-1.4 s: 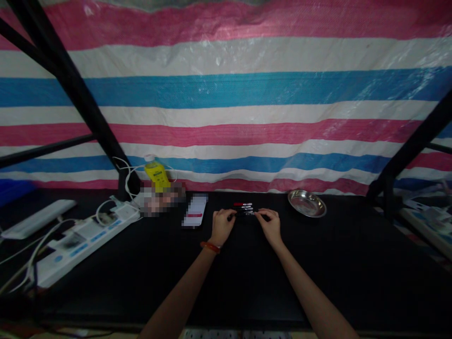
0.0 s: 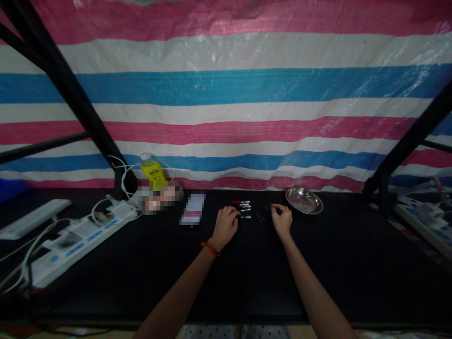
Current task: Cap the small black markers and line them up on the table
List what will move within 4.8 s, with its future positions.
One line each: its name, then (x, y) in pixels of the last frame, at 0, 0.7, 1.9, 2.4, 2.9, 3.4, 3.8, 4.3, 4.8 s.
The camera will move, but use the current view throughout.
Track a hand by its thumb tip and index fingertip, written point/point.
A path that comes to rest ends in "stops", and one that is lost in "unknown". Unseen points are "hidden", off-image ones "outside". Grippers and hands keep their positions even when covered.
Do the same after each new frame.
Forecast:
left hand: (234, 218)/(242, 216) (257, 223)/(264, 217) (249, 211)/(252, 209) (249, 211)/(252, 207) (246, 209)/(249, 206) (246, 209)/(248, 207) (249, 211)/(249, 204) (235, 207)/(235, 202) (242, 211)/(235, 206)
right hand: (273, 207)/(271, 206) (265, 209)/(266, 210) (255, 212)/(253, 210) (256, 212)/(254, 208) (256, 213)/(252, 208) (254, 214)/(251, 209) (253, 214)/(250, 209) (262, 208)/(261, 206) (257, 211)/(254, 210)

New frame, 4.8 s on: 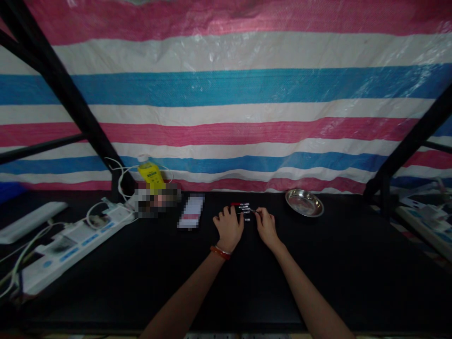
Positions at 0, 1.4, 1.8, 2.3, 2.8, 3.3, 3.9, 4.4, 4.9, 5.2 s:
small black marker: (243, 212) (244, 207) (242, 207) (242, 209) (246, 209) (250, 211) stops
left hand: (241, 214)/(235, 208) (234, 209)/(234, 199) (233, 209)/(236, 204) (231, 208)/(235, 203) (237, 211)/(241, 205) (249, 217)/(253, 209) (248, 216)/(248, 211) (244, 210)/(244, 210) (238, 206)/(240, 215) (235, 206)/(238, 213)
right hand: (257, 214)/(254, 212) (257, 214)/(255, 211) (256, 215)/(254, 212) (255, 214)/(253, 211) (257, 214)/(252, 209) (256, 216)/(254, 204) (264, 211)/(265, 210) (265, 208)/(264, 211) (263, 208)/(262, 211) (262, 209)/(261, 209)

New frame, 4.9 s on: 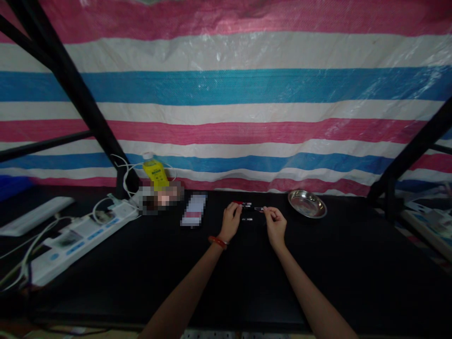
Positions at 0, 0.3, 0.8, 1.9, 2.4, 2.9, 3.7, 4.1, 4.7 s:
small black marker: (254, 209) (254, 209) (248, 212) (245, 216) stops
left hand: (241, 205)/(242, 214) (237, 205)/(241, 212) (234, 208)/(238, 212) (232, 212)/(230, 211) (236, 209)/(236, 208) (269, 239)/(272, 226) (262, 231)/(264, 233) (259, 229)/(263, 230) (259, 229)/(261, 230)
right hand: (266, 208)/(265, 211) (264, 209)/(263, 209) (258, 212)/(259, 213) (258, 218)/(254, 216) (280, 211)/(276, 207) (276, 214)/(273, 211) (281, 221)/(282, 214) (274, 230)/(275, 218) (267, 224)/(260, 220)

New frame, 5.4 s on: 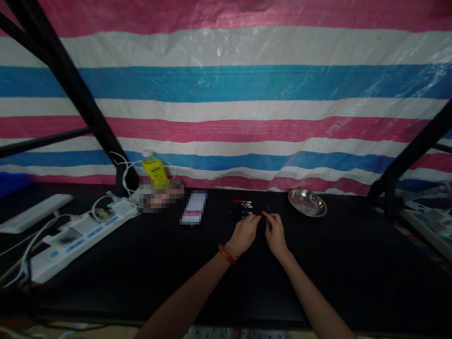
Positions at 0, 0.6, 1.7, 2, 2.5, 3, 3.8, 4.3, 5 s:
left hand: (257, 223)/(263, 221) (259, 221)/(264, 220) (257, 219)/(257, 211) (239, 208)/(236, 200) (239, 209)/(231, 204) (237, 208)/(234, 202) (238, 209)/(239, 203) (242, 208)/(242, 204) (244, 207)/(243, 202)
right hand: (268, 221)/(261, 212) (270, 216)/(271, 214) (258, 213)/(263, 211) (260, 202)/(265, 203) (258, 204)/(259, 202) (258, 202)/(260, 201) (261, 202)/(265, 200) (261, 202)/(265, 200) (254, 205)/(256, 200)

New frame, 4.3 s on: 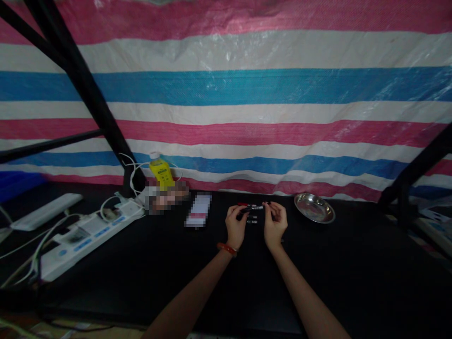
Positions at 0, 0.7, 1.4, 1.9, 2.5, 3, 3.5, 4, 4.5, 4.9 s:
left hand: (247, 212)/(247, 207) (249, 210)/(249, 206) (255, 218)/(256, 212) (248, 213)/(249, 210) (236, 210)/(241, 208) (236, 211)/(240, 209) (236, 211)/(239, 210) (236, 211)/(239, 210) (235, 212)/(239, 210) (234, 208)/(238, 202)
right hand: (268, 206)/(271, 204) (260, 209)/(262, 204) (265, 208)/(267, 201) (267, 205)/(269, 202) (258, 209)/(258, 208) (258, 211)/(257, 210) (259, 212)/(257, 212) (260, 212)/(258, 211) (260, 212)/(258, 211) (269, 209)/(268, 205)

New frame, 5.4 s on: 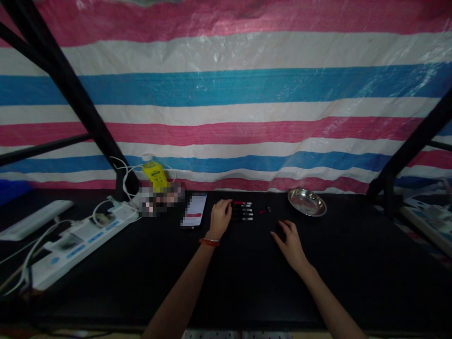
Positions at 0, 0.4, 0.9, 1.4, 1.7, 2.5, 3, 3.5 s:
left hand: (229, 205)/(233, 201) (259, 225)/(264, 220) (258, 227)/(268, 223) (255, 218)/(257, 217) (254, 217)/(257, 216) (251, 215)/(254, 208) (252, 215)/(254, 212) (253, 215)/(253, 213)
right hand: (273, 231)/(276, 221) (275, 229)/(272, 223) (260, 224)/(261, 217) (263, 206)/(267, 204) (265, 208)/(266, 207) (265, 206)/(264, 203) (259, 207)/(261, 208) (257, 206)/(256, 209)

